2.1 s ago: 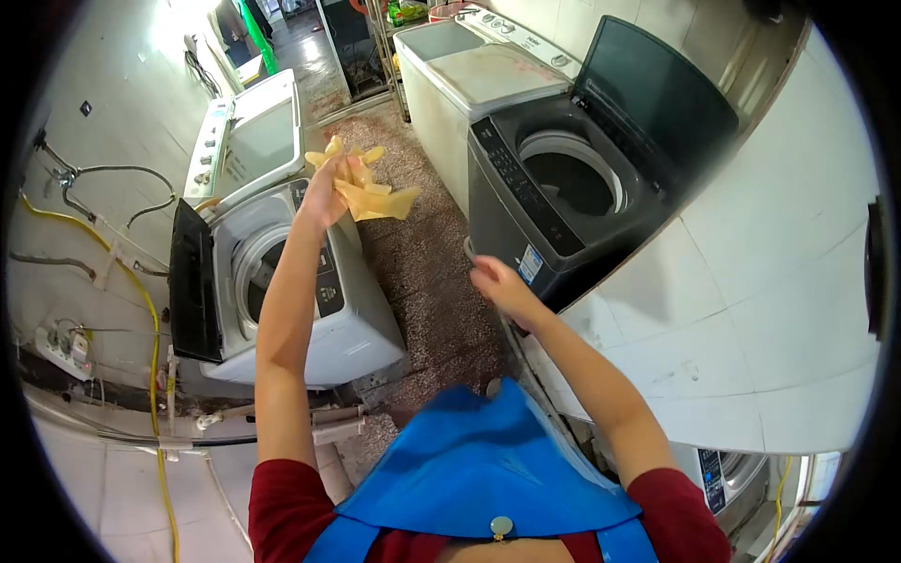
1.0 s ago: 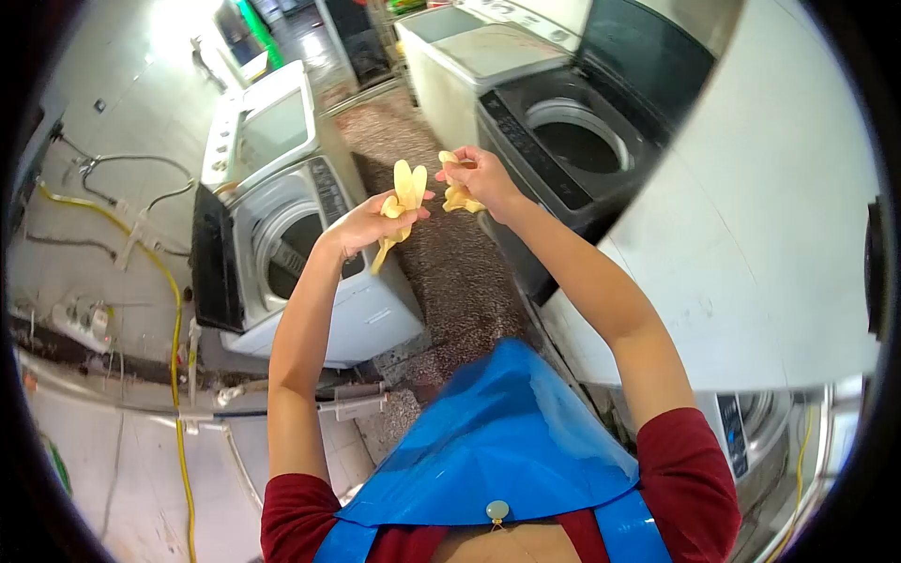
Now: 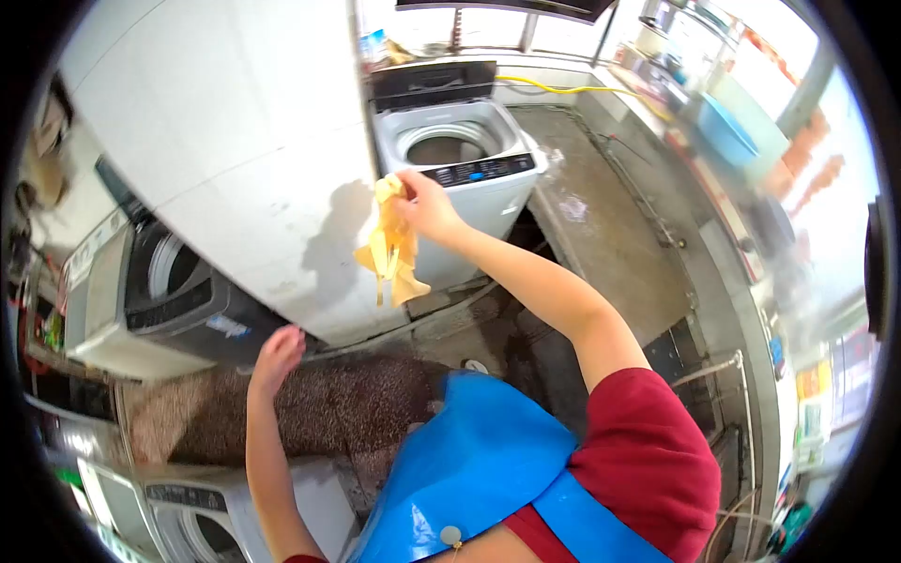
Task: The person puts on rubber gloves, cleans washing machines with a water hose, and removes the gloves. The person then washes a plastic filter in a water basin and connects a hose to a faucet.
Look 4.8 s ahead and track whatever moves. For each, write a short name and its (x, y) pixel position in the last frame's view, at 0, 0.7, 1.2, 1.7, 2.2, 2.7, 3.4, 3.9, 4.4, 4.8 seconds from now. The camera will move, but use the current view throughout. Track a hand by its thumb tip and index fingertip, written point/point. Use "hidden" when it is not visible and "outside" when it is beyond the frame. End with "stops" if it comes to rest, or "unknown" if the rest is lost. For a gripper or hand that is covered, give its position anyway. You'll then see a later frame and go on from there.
yellow rubber gloves: (390, 242) (581, 129) (565, 91) (549, 103) stops
white perforated plastic filter pieces: hidden (523, 149) (523, 149) (523, 149) (534, 154) (615, 173) (691, 384) (641, 389) (642, 396) (689, 366)
left hand: (294, 338)/(297, 330) (344, 388)/(332, 405) (397, 333)/(372, 349) (394, 338)/(374, 351) (369, 355)/(359, 357) (380, 304)/(375, 304) (416, 312)/(413, 312) (470, 369)/(457, 364) (562, 340)/(556, 343) (683, 360)/(685, 350)
right hand: (396, 200)/(395, 183) (592, 104)/(593, 101) (572, 60)/(576, 62) (532, 141)/(536, 129) (533, 163)/(535, 162) (623, 176)/(615, 174) (682, 390)/(684, 392) (637, 397)/(638, 397) (641, 406)/(641, 404) (688, 374)/(686, 367)

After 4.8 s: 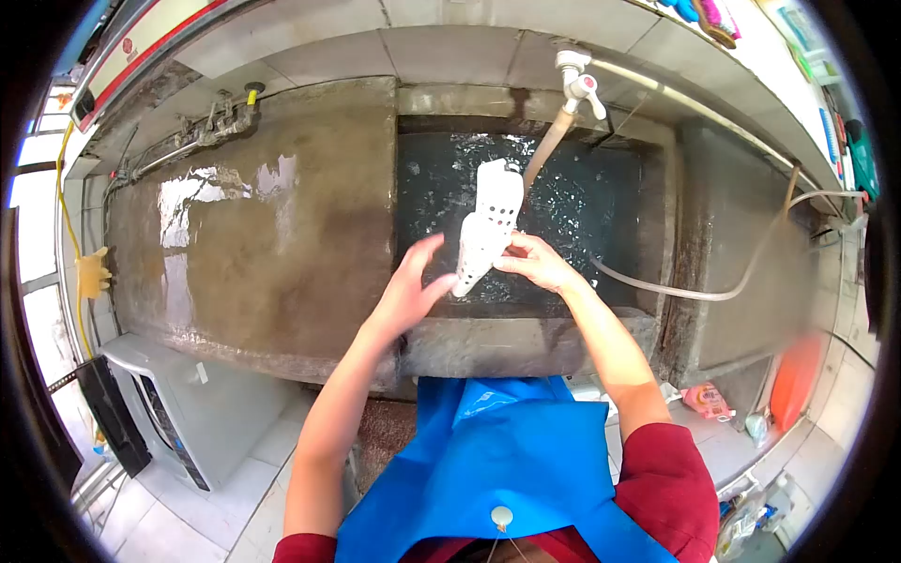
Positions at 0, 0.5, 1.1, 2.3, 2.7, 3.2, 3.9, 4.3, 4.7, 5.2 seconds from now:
white perforated plastic filter pieces: (490, 225) (499, 223) (452, 230) (459, 255) (460, 248) (435, 241) (441, 246) (436, 225) (442, 244) (443, 240)
pinkish-brown rubber hose: (546, 145) (546, 145) (546, 145) (639, 229) (644, 265) (618, 257) (624, 252) (624, 255) (626, 250) (633, 252)
left hand: (452, 281)/(439, 242) (495, 241)/(489, 204) (457, 243)/(432, 217) (458, 260)/(442, 245) (456, 254)/(438, 235) (433, 249)/(413, 232) (433, 250)/(422, 234) (427, 231)/(413, 214) (423, 237)/(422, 228) (415, 219)/(446, 232)
right hand: (497, 263)/(484, 241) (524, 243)/(502, 222) (605, 99)/(597, 80) (607, 289)/(609, 289) (581, 305)/(587, 305) (549, 302)/(554, 302) (551, 289)/(558, 289) (554, 310)/(561, 306) (556, 296)/(561, 296) (565, 293)/(570, 294)

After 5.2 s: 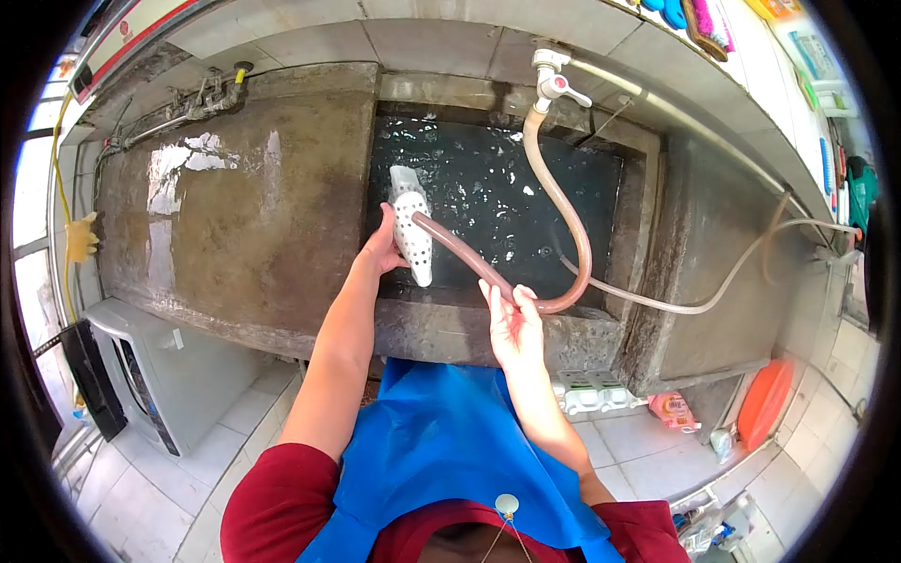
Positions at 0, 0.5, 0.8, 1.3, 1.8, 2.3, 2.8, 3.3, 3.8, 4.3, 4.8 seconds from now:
white perforated plastic filter pieces: (411, 225) (394, 225) (404, 231) (399, 225) (397, 214) (406, 228) (405, 234) (397, 241) (392, 228) (405, 223) (395, 223)
pinkish-brown rubber hose: (584, 256) (580, 260) (581, 262) (579, 266) (579, 275) (586, 266) (580, 269) (579, 269) (586, 270) (578, 271) (592, 266)
left hand: (384, 203)/(416, 217) (389, 209)/(425, 219) (395, 208)/(426, 209) (391, 206)/(420, 205) (390, 189)/(420, 205) (401, 220)/(417, 210) (397, 227)/(415, 215) (388, 234)/(421, 228) (392, 215)/(417, 217) (397, 217)/(422, 205) (397, 215)/(401, 203)
right hand: (518, 289)/(523, 290) (511, 300)/(519, 299) (511, 290)/(518, 290) (504, 301)/(512, 302) (505, 320)/(516, 317) (513, 295)/(522, 294) (509, 297)/(517, 298) (506, 298)/(511, 298) (514, 300)/(525, 299) (508, 308)/(515, 307) (519, 295)/(527, 294)

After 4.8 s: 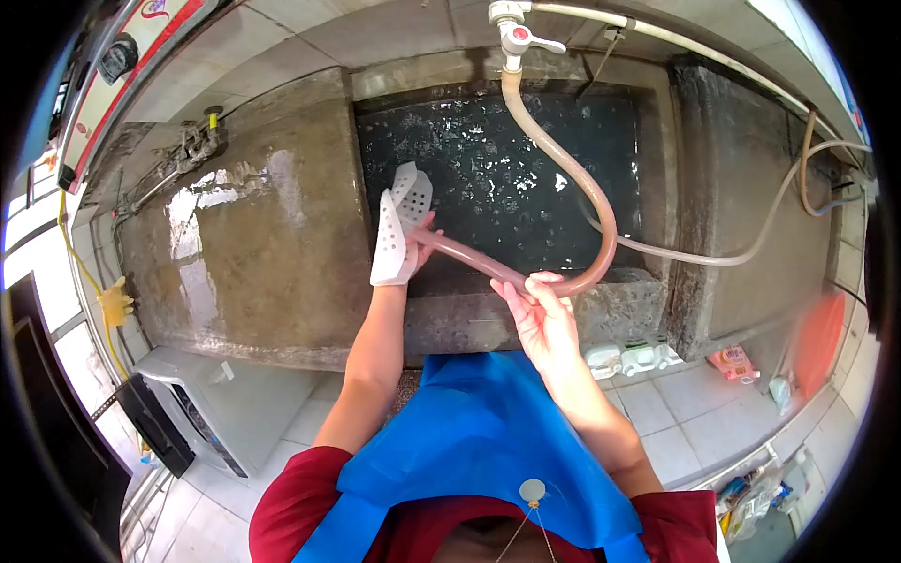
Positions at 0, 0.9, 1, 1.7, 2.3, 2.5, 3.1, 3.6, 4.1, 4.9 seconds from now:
white perforated plastic filter pieces: (400, 222) (406, 233) (402, 225) (407, 235) (418, 208) (418, 204) (417, 219) (413, 215) (415, 224) (391, 213)
pinkish-brown rubber hose: (610, 236) (600, 246) (595, 254) (615, 239) (618, 249) (623, 243) (615, 249) (604, 254) (624, 243) (606, 250)
left hand: (399, 214)/(403, 200) (397, 225)/(430, 215) (392, 216)/(435, 216) (402, 224)/(419, 212) (410, 194)/(404, 194) (413, 191)/(400, 184) (410, 207)/(399, 198) (407, 202)/(396, 191) (395, 214)/(416, 212) (387, 214)/(403, 200)
right hand: (531, 282)/(541, 280) (524, 302)/(536, 298) (521, 315)/(533, 310) (537, 284)/(546, 281) (543, 299)/(553, 296) (543, 287)/(554, 283) (537, 295)/(546, 294) (524, 310)/(531, 305) (545, 279)/(556, 277) (532, 303)/(543, 300)

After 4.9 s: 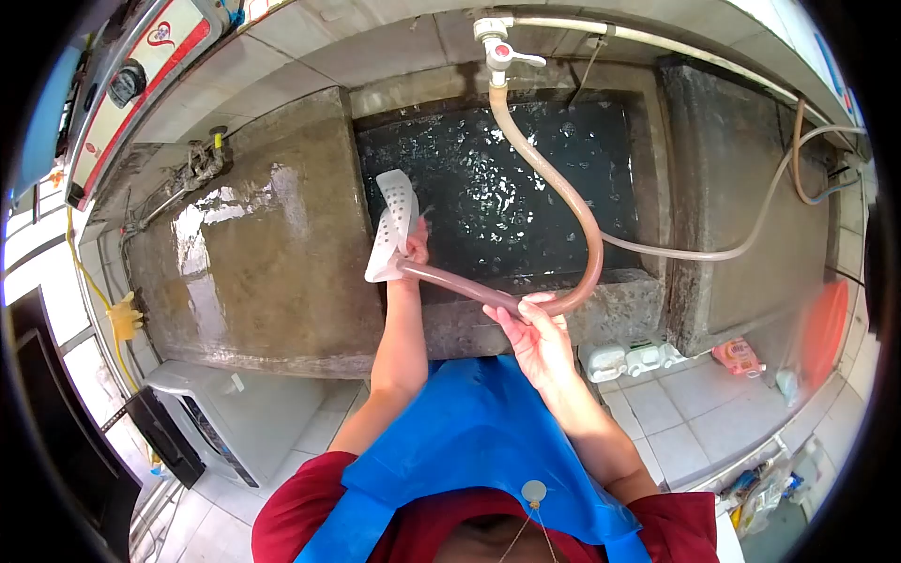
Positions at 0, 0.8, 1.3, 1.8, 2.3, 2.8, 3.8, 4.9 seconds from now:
white perforated plastic filter pieces: (393, 225) (401, 241) (411, 216) (347, 201) (200, 323) (191, 312) (191, 312) hidden
pinkish-brown rubber hose: (595, 251) (604, 241) (605, 244) (597, 225) (553, 212) (565, 223) (494, 144) (494, 144)
white faucet handle with red dot: (511, 55) (511, 55) (511, 55) (511, 55) (511, 55) (511, 55) (501, 60) (526, 69)
left hand: (389, 226)/(403, 213) (392, 242)/(409, 227) (405, 210)/(421, 202) (324, 185)/(318, 188) (191, 306)/(177, 314) (229, 291)/(203, 280) (340, 281)/(346, 260) (772, 278)/(768, 253)
right hand: (526, 304)/(536, 301) (531, 286)/(544, 283) (532, 289)/(544, 285) (534, 286)/(542, 284) (491, 301)/(499, 296) (494, 288)/(505, 285) (476, 85)/(522, 83) (754, 434)/(755, 428)

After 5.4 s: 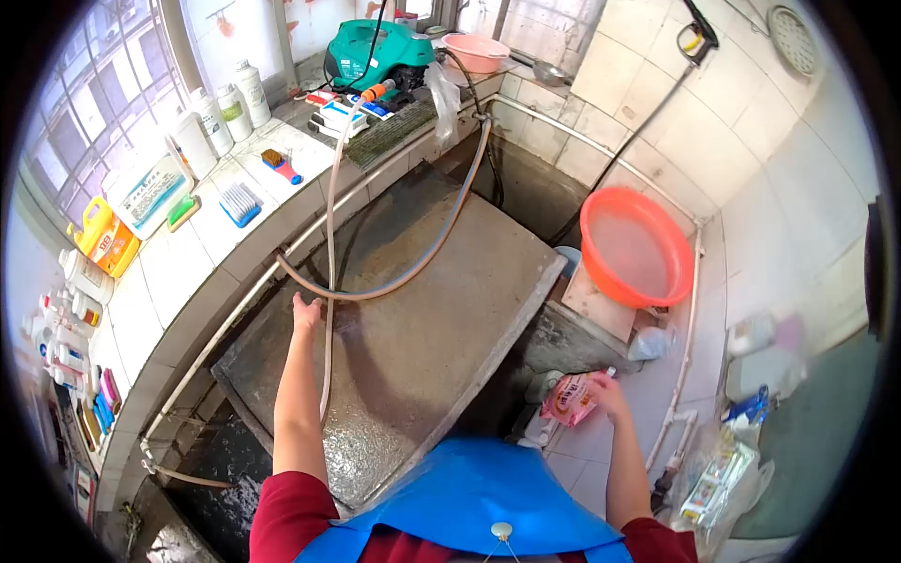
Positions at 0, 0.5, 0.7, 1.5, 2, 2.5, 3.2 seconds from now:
tan hose with blue stripe: (420, 265) (434, 250) (445, 264) (498, 261) (468, 258) (468, 245) (479, 226)
left hand: (321, 301)/(299, 293) (295, 275)/(273, 270) (321, 290)/(299, 282) (394, 268)/(374, 246) (458, 177)/(469, 173) (470, 178)/(473, 170) (481, 171)/(483, 166)
right hand: (588, 384)/(586, 380) (561, 232)/(557, 229) (546, 191)/(543, 191) (497, 139)/(492, 119) (499, 138)/(495, 119) (497, 183)/(496, 181) (487, 179)/(482, 184)

